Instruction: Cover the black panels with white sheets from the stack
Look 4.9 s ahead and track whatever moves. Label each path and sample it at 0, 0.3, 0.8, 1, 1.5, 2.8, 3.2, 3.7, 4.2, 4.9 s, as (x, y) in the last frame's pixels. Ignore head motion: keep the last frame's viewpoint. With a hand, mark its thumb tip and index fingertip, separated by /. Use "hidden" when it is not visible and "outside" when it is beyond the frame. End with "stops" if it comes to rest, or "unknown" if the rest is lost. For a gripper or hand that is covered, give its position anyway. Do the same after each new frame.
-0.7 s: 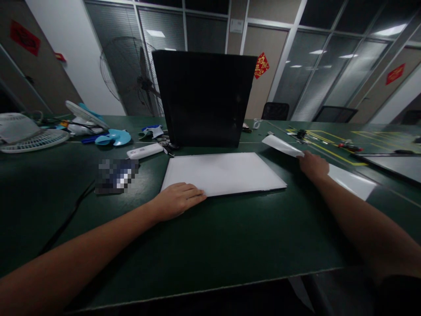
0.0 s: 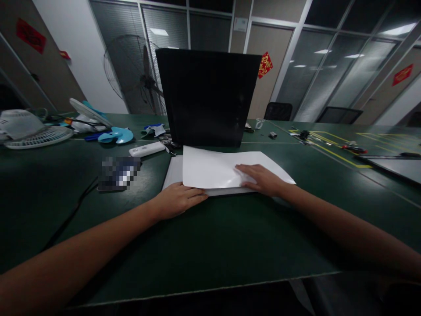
glossy white sheet: (230, 169) (229, 171) (228, 172) (228, 172) (219, 174) stops
right hand: (244, 182)/(236, 168) (240, 190)/(230, 176) (239, 198)/(226, 178) (240, 199)/(227, 180) (243, 196)/(231, 180) stops

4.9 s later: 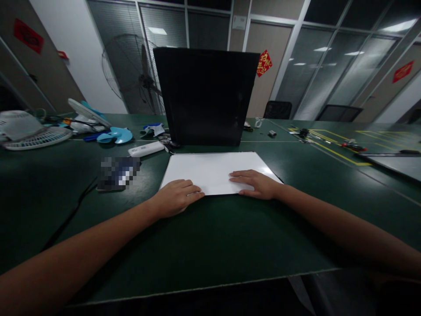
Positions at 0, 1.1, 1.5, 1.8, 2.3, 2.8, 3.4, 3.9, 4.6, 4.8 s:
black flat panel: hidden hidden hidden hidden (249, 154) (311, 160) (305, 149) (288, 173) (201, 179) (204, 177)
glossy white sheet: (218, 173) (218, 173) (220, 170) (222, 168) hidden hidden hidden (283, 152) (283, 152) (321, 168)
left hand: (192, 196)/(203, 195) (192, 197)/(203, 194) (195, 195)/(203, 192) (195, 191)/(204, 186) (200, 206)/(209, 202) (199, 204)/(209, 200) (200, 203)/(209, 200) (196, 197)/(209, 186) (206, 211)/(212, 192) (202, 208)/(212, 193)
right hand: (241, 194)/(229, 180) (241, 194)/(230, 179) (240, 188)/(231, 183) (243, 183)/(236, 182) (282, 150)/(278, 147) (334, 153)/(334, 151) (319, 154)/(315, 152) (297, 175)/(283, 161) (271, 156)/(272, 149) (284, 161)/(294, 160)

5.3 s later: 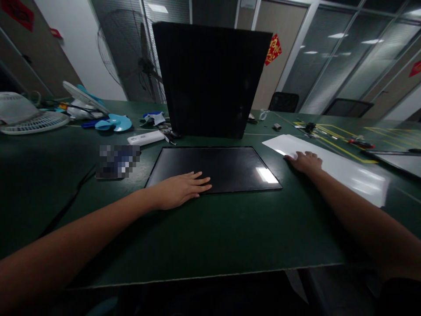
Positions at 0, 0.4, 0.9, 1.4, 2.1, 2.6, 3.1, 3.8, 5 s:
black flat panel: (212, 169) (230, 190) (230, 190) (230, 190) (230, 190) (230, 190) (230, 190) (230, 190) hidden
glossy white sheet: (326, 166) (328, 165) (308, 146) (243, 166) (218, 174) (213, 169) stops
matte white sheet: hidden hidden (336, 167) (336, 167) (336, 167) (336, 167) (335, 165) (333, 165) (221, 164)
left hand: (198, 195)/(212, 187) (201, 191)/(204, 173) (200, 194)/(198, 170) (206, 191)/(208, 160) (203, 190)/(198, 172) (203, 193)/(201, 173) (202, 190)/(202, 168) (202, 191)/(203, 171) (200, 192)/(198, 177)
right hand: (287, 155)/(297, 155) (286, 155)/(296, 155) (294, 142)/(301, 142) (240, 187)/(233, 172) (280, 158)/(284, 150) unknown

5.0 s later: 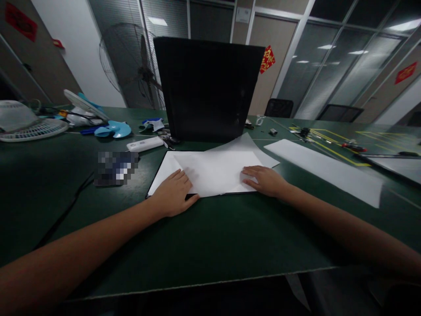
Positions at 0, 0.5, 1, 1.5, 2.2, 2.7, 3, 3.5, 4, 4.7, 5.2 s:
matte white sheet: (220, 169) (223, 171) (170, 169) (170, 169) (170, 169) (170, 169) (170, 169) (170, 169) hidden hidden hidden
matte white sheet: (326, 168) (326, 168) (326, 168) (326, 167) (263, 164) (234, 170) (232, 170) (223, 171) (216, 172) stops
left hand: (200, 197)/(197, 182) (207, 208)/(211, 200) (207, 199)/(202, 185) (206, 197)/(199, 185) (204, 196)/(198, 187) (206, 205)/(205, 202) (209, 209)/(215, 189) (206, 202)/(202, 188) (202, 198)/(201, 183) stops
right hand: (244, 182)/(240, 174) (236, 196)/(233, 183) (258, 164)/(256, 156) (296, 162)/(304, 165) (253, 176)/(241, 170) (241, 191)/(231, 186) (246, 188)/(235, 178) (272, 164)/(268, 162) (263, 170)/(258, 163) unknown

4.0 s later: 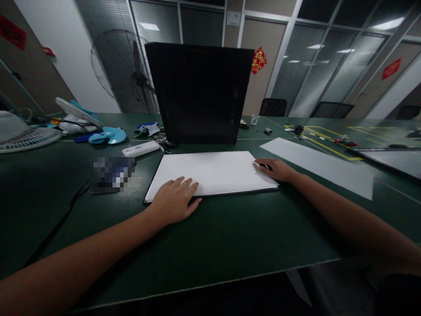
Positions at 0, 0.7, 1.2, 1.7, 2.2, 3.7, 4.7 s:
matte white sheet: (318, 164) (318, 164) (322, 165) (321, 163) (317, 163) (230, 177) (232, 171)
left hand: (199, 200)/(197, 185) (199, 199)/(197, 187) (200, 199)/(197, 187) (200, 198)/(198, 187) (200, 198)/(198, 186) (195, 199)/(192, 196) (201, 206)/(212, 207)

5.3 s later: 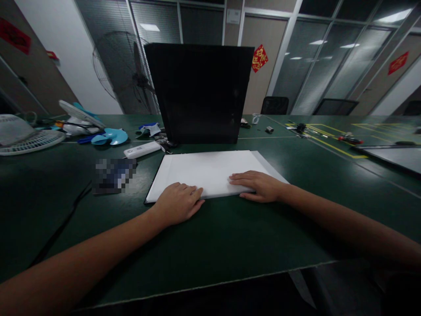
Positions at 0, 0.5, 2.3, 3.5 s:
left hand: (202, 202)/(202, 193) (198, 197)/(191, 188) (181, 175)/(174, 167) (184, 182)/(179, 170)
right hand: (243, 197)/(229, 184) (245, 194)/(232, 182) (257, 158)/(254, 156) (251, 170)/(250, 162)

